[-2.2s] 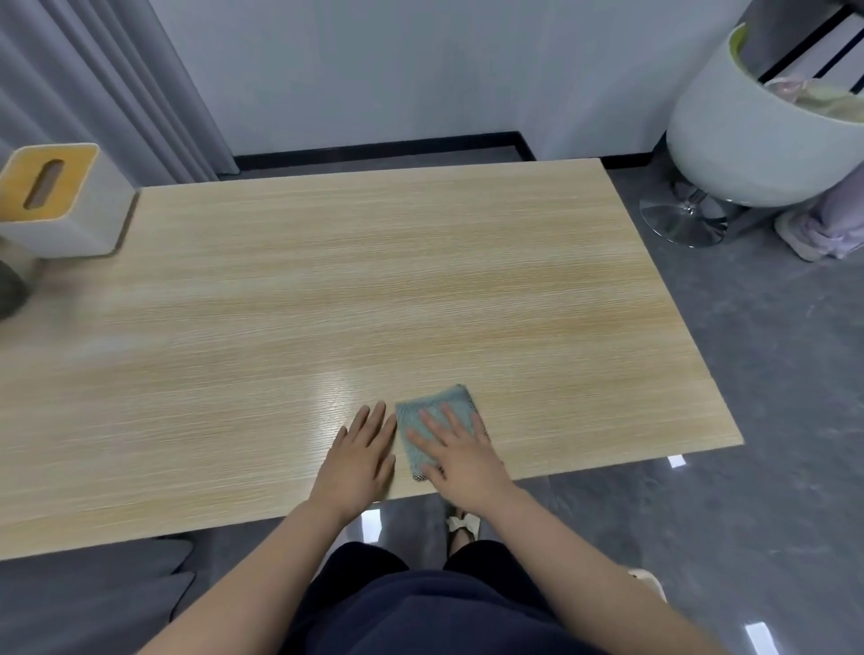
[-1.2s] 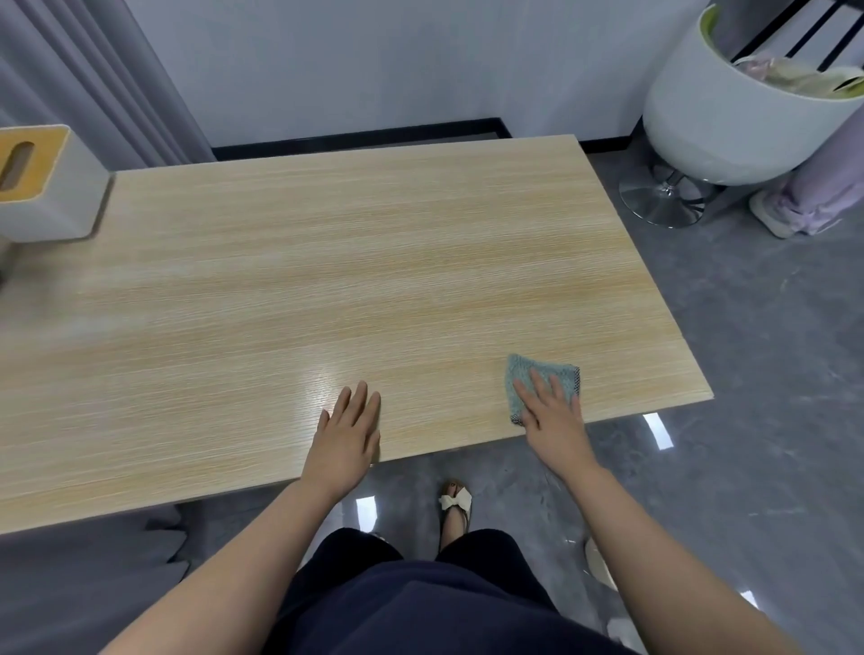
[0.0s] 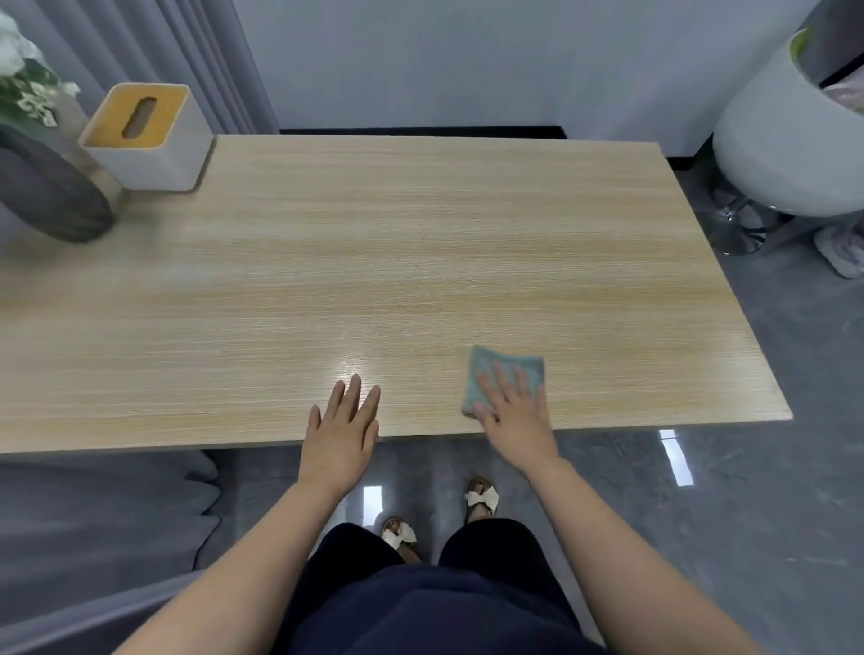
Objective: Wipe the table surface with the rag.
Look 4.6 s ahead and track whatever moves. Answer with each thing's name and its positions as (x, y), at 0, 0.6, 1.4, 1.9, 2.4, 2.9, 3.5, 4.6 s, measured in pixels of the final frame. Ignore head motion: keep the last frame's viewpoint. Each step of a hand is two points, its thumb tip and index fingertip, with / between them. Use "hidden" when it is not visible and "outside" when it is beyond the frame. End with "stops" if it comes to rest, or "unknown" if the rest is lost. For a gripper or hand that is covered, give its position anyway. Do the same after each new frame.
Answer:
blue-green rag: (505, 380) (429, 390) (419, 381) (503, 347) (431, 334) (416, 320) (486, 283) (523, 253)
left hand: (373, 417)/(373, 386) (373, 417)/(374, 386) (353, 397)/(354, 362) (353, 383)/(351, 352) (352, 382)/(350, 356) (369, 339)/(363, 309) (367, 318)/(363, 289) (367, 305)/(364, 278)
right hand: (478, 399)/(482, 365) (451, 369)/(465, 336) (408, 384)/(421, 350) (492, 349)/(492, 321) (414, 337)/(412, 312) (405, 340)/(393, 301) (467, 286)/(474, 261) (504, 254)/(514, 236)

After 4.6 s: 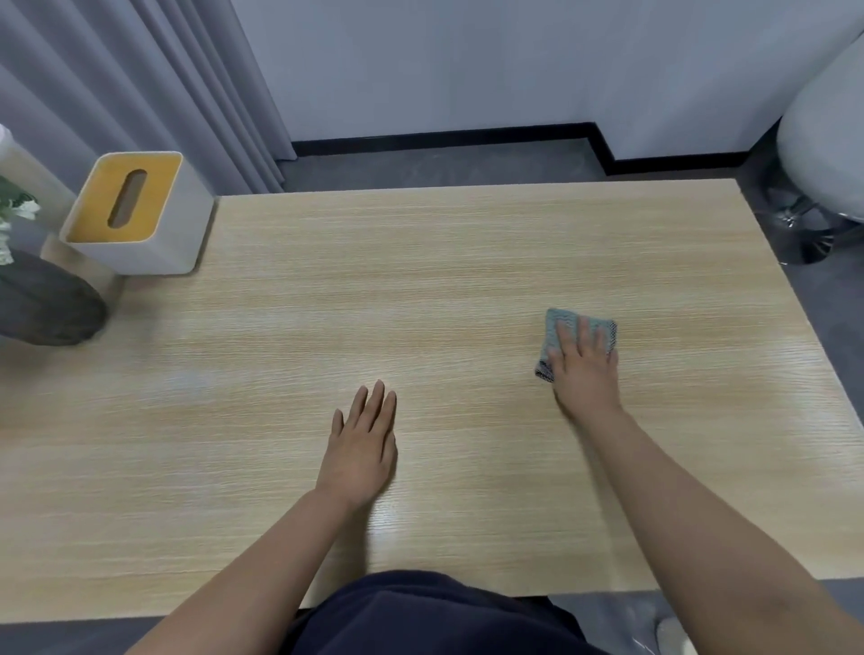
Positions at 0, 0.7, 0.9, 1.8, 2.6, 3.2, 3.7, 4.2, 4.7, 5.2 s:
blue-green rag: (578, 343) (548, 327) (427, 350) (565, 288) (516, 275) (510, 258) (560, 235) (517, 229) (460, 223) (411, 220)
left hand: (393, 426)/(388, 385) (387, 412)/(387, 391) (391, 366)/(390, 332) (393, 346)/(391, 312) (393, 323)/(392, 305) (400, 291)/(394, 267) (400, 291)/(394, 267) (397, 262)/(391, 239) (395, 256)/(390, 232) (396, 254)/(389, 232)
right hand: (554, 346)/(565, 319) (515, 333)/(535, 305) (405, 377)/(401, 339) (536, 293)/(556, 269) (487, 283)/(504, 255) (484, 265)/(500, 238) (534, 236)/(556, 220) (495, 233)/(507, 210) (442, 234)/(447, 206) (396, 233)/(394, 210)

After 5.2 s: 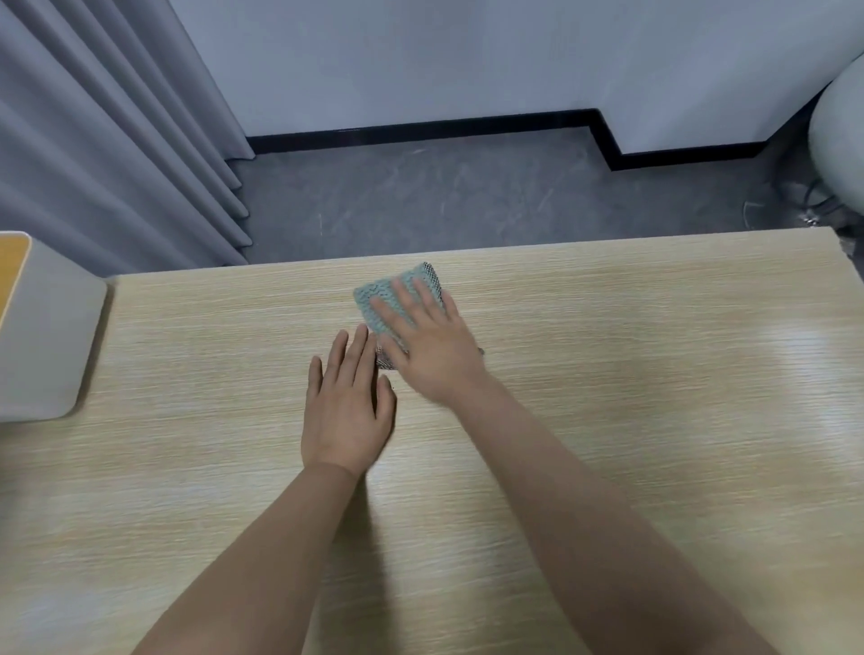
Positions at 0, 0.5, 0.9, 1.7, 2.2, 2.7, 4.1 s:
blue-green rag: (401, 311) (478, 267) (541, 264) (394, 276) (421, 262) (356, 285) (426, 304)
left hand: (382, 376)/(370, 330) (382, 375)/(370, 332) (381, 375)/(370, 329) (241, 383)/(231, 336) stops
right hand: (380, 335)/(376, 294) (450, 270)/(461, 236) (513, 268)/(531, 238) (359, 290)/(377, 251) (390, 266)/(408, 238) (330, 302)/(334, 261) (392, 314)/(412, 276)

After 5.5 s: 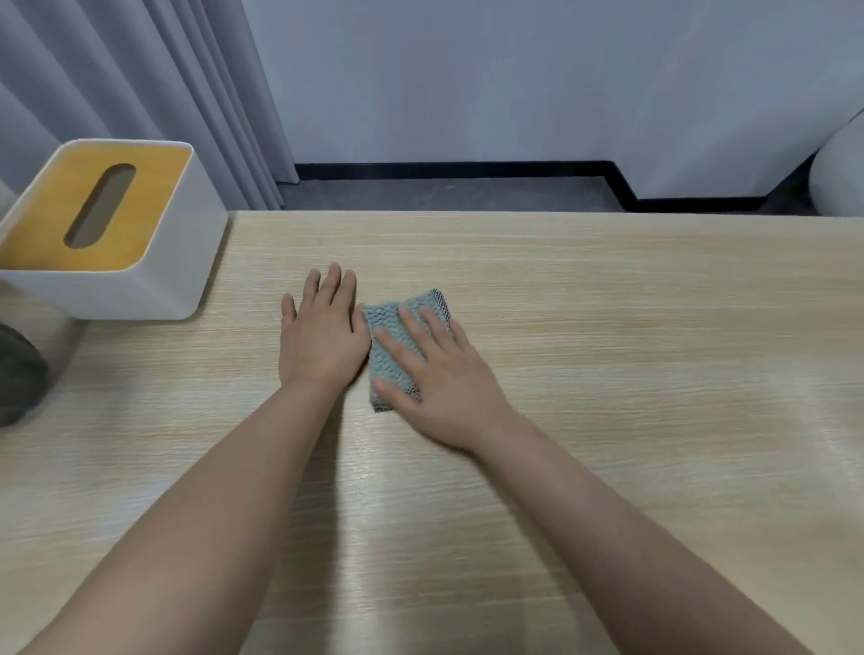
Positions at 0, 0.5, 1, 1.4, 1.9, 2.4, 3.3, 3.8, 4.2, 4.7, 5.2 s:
blue-green rag: (409, 346) (465, 335) (521, 335) (486, 363) (420, 460) (437, 465) (472, 540) outside (542, 563) outside outside
left hand: (355, 301)/(344, 265) (352, 342)/(345, 302) (351, 393)/(343, 346) (352, 393)/(344, 347) (351, 394)/(343, 346) (348, 411)/(343, 364) outside/(314, 567) outside/(298, 630) outside/(295, 653) outside outside
right hand: (376, 376)/(378, 321) (426, 355)/(441, 304) (489, 345)/(501, 304) (468, 377)/(465, 331) (399, 504)/(385, 430) (389, 522)/(402, 433) (455, 582)/(446, 502) outside (495, 597)/(508, 511) outside/(526, 601) outside

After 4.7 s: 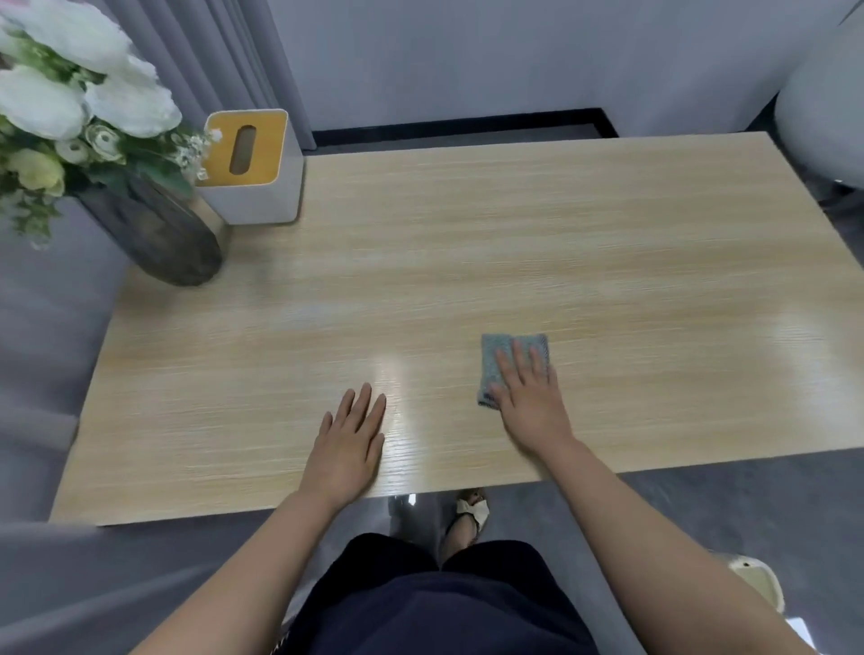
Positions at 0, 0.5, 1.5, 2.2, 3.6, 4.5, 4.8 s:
blue-green rag: (514, 369) (496, 430) (391, 448) (347, 432) (371, 328) (307, 319) (422, 260)
left hand: (380, 433)/(380, 391) (369, 466)/(373, 418) (314, 469)/(306, 431) (292, 490)/(296, 440) (286, 394)/(274, 363) (285, 396)/(283, 371) (288, 346)/(286, 318)
right hand: (494, 380)/(500, 343) (480, 448)/(483, 402) (360, 469)/(376, 418) (321, 462)/(334, 410) (346, 353)/(356, 313) (294, 345)/(299, 312) (403, 272)/(419, 248)

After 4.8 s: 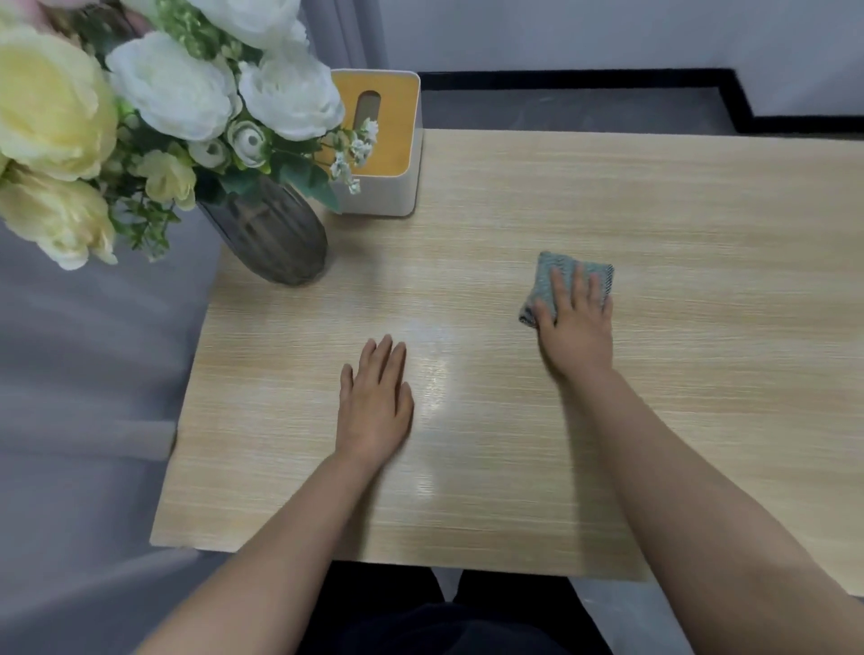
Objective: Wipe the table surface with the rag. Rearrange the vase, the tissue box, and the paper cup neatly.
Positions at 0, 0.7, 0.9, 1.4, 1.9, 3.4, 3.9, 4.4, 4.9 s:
blue-green rag: (568, 290) (561, 248) (470, 253) (573, 208) (515, 182) (523, 286) (528, 308) stops
gray glass vase with flowers: (259, 223) (259, 223) (259, 223) (259, 223) (259, 223) (259, 223) (259, 223) (252, 229) (306, 228)
left hand: (403, 378)/(399, 340) (406, 319)/(399, 284) (407, 317)/(400, 285) (433, 268)/(428, 234) (440, 257)/(433, 228) (440, 268)/(431, 239) (388, 330)/(366, 297) (293, 275)/(221, 222) (339, 274)/(290, 215)
right hand: (538, 299)/(557, 268) (540, 253)/(552, 226) (436, 267)/(451, 233) (553, 209)/(565, 187) (491, 185)/(499, 157) (502, 298)/(507, 261) (427, 289)/(443, 252) (257, 254)/(294, 189) (295, 246)/(334, 187)

